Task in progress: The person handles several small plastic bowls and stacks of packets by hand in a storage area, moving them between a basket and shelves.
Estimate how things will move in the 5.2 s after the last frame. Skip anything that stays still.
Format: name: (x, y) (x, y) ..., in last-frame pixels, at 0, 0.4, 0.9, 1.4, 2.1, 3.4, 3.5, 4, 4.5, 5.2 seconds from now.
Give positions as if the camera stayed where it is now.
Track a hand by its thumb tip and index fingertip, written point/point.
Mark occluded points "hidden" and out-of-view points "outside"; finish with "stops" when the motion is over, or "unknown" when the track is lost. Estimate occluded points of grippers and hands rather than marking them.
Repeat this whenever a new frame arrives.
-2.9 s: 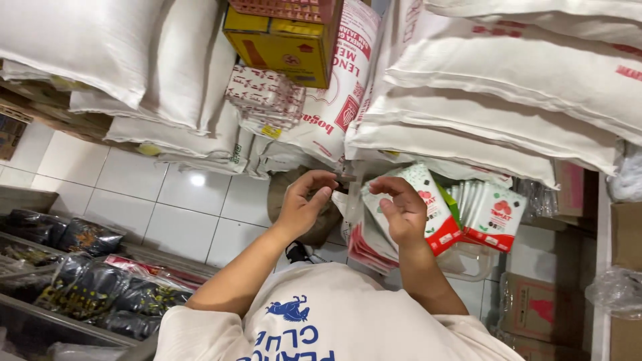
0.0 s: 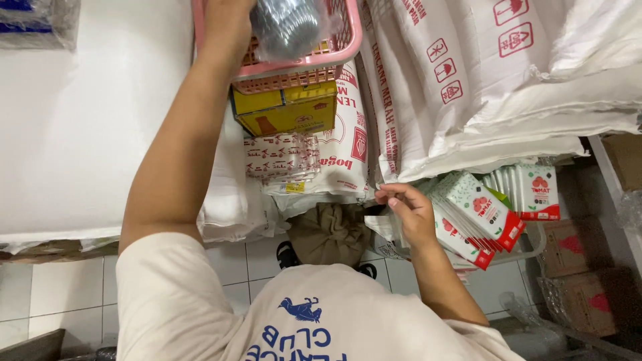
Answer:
plastic-wrapped stack of small silver bowls: (288, 26) (368, 197) (355, 212) (321, 208) (321, 210) (349, 240) (354, 239) (395, 247) (421, 254) (385, 289)
left hand: outside (343, 172)/(353, 174) (331, 188)/(353, 191) (286, 190)/(323, 186) (289, 190)/(321, 185) (332, 211)/(354, 216) (336, 212)/(356, 217) (379, 222)/(394, 231) (400, 217)/(413, 231) (379, 247)/(388, 258)
right hand: (390, 200)/(382, 188) (407, 202)/(384, 163) (386, 187)/(361, 174) (364, 192)/(353, 173) (342, 241)/(341, 197) (375, 214)/(361, 197) (380, 214)/(365, 197) (422, 223)/(404, 208) (459, 238)/(442, 221) (423, 289)/(410, 260)

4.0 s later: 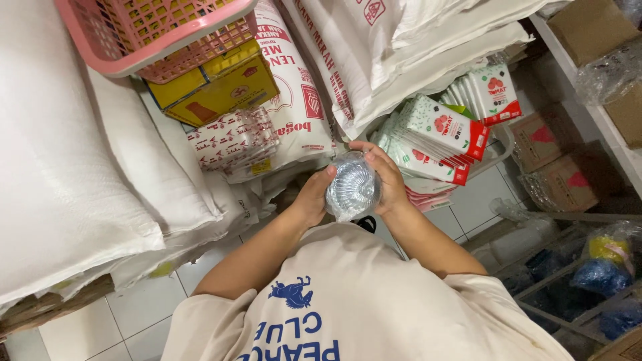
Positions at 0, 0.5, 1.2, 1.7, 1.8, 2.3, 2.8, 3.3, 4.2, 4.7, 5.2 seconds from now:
plastic-wrapped stack of small silver bowls: (353, 187) (383, 187) (356, 230) (357, 239) (366, 236) (458, 204) (513, 172) (550, 145) outside outside outside
left hand: (331, 167)/(352, 173) (353, 157)/(373, 169) (341, 193)/(355, 202) (345, 203)/(358, 214) (351, 197)/(365, 209) (458, 210)/(444, 172) (519, 169)/(499, 145) (564, 146)/(539, 116) outside outside outside
right hand: (369, 153)/(351, 145) (411, 158)/(393, 148) (387, 217)/(372, 195) (386, 225)/(373, 208) (398, 220)/(382, 205) (486, 194)/(469, 182) (541, 159)/(519, 150) (574, 135)/(553, 128) outside outside outside

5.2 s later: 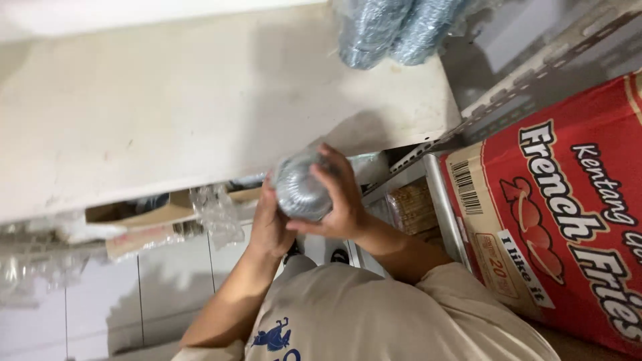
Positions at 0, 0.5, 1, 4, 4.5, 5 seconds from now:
plastic-wrapped stack of small silver bowls: (304, 187) (469, 137) (439, 126) hidden hidden hidden
left hand: (267, 190)/(287, 165) (399, 178)/(411, 132) (398, 153)/(397, 128) (421, 113)/(411, 80) unknown
right hand: (290, 223)/(315, 164) (441, 148)/(514, 133) (422, 120)/(452, 114) (456, 115)/(459, 117) (452, 119)/(471, 115) (345, 230)/(342, 202)

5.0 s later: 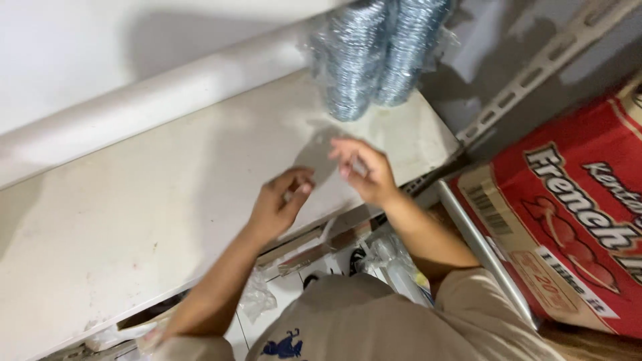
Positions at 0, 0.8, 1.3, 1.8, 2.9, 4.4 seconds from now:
left hand: (306, 185)/(309, 172) (244, 324)/(258, 337) outside outside outside outside
right hand: (342, 168)/(336, 141) (285, 290)/(278, 295) outside outside outside outside

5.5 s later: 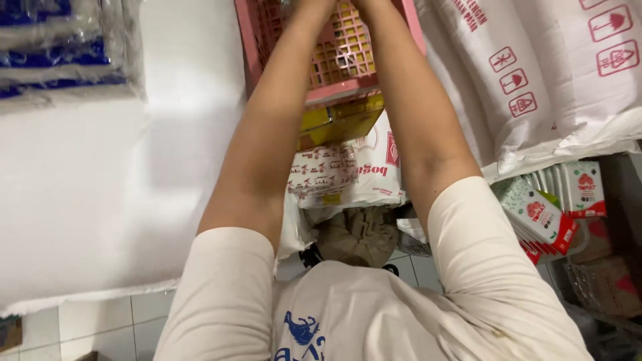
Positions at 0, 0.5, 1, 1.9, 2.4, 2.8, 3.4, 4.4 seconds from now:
plastic-wrapped stack of small silver bowls: hidden hidden outside (487, 273) (538, 326) (478, 319) (467, 322) (507, 283)

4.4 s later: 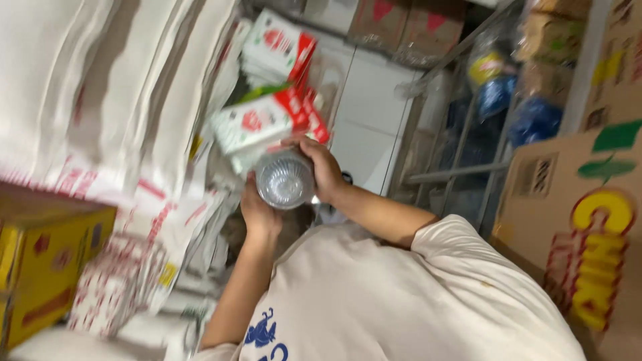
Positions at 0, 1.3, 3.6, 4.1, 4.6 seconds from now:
plastic-wrapped stack of small silver bowls: (285, 178) (365, 23) hidden hidden hidden
left hand: (250, 175)/(267, 166) (334, 12)/(348, 12) unknown
right hand: (303, 145)/(286, 146) outside unknown

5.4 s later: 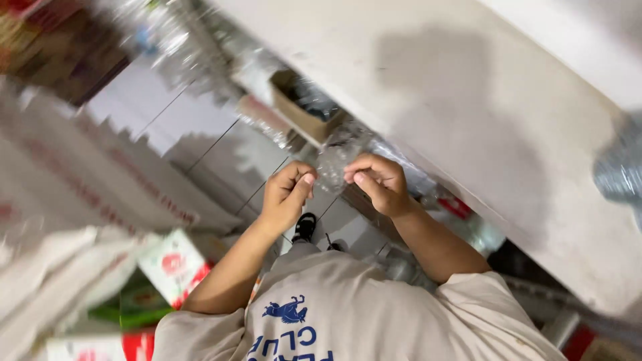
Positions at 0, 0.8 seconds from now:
left hand: (308, 176)/(313, 181) (143, 291)/(152, 304)
right hand: (356, 177)/(348, 174) (168, 273)/(159, 274)

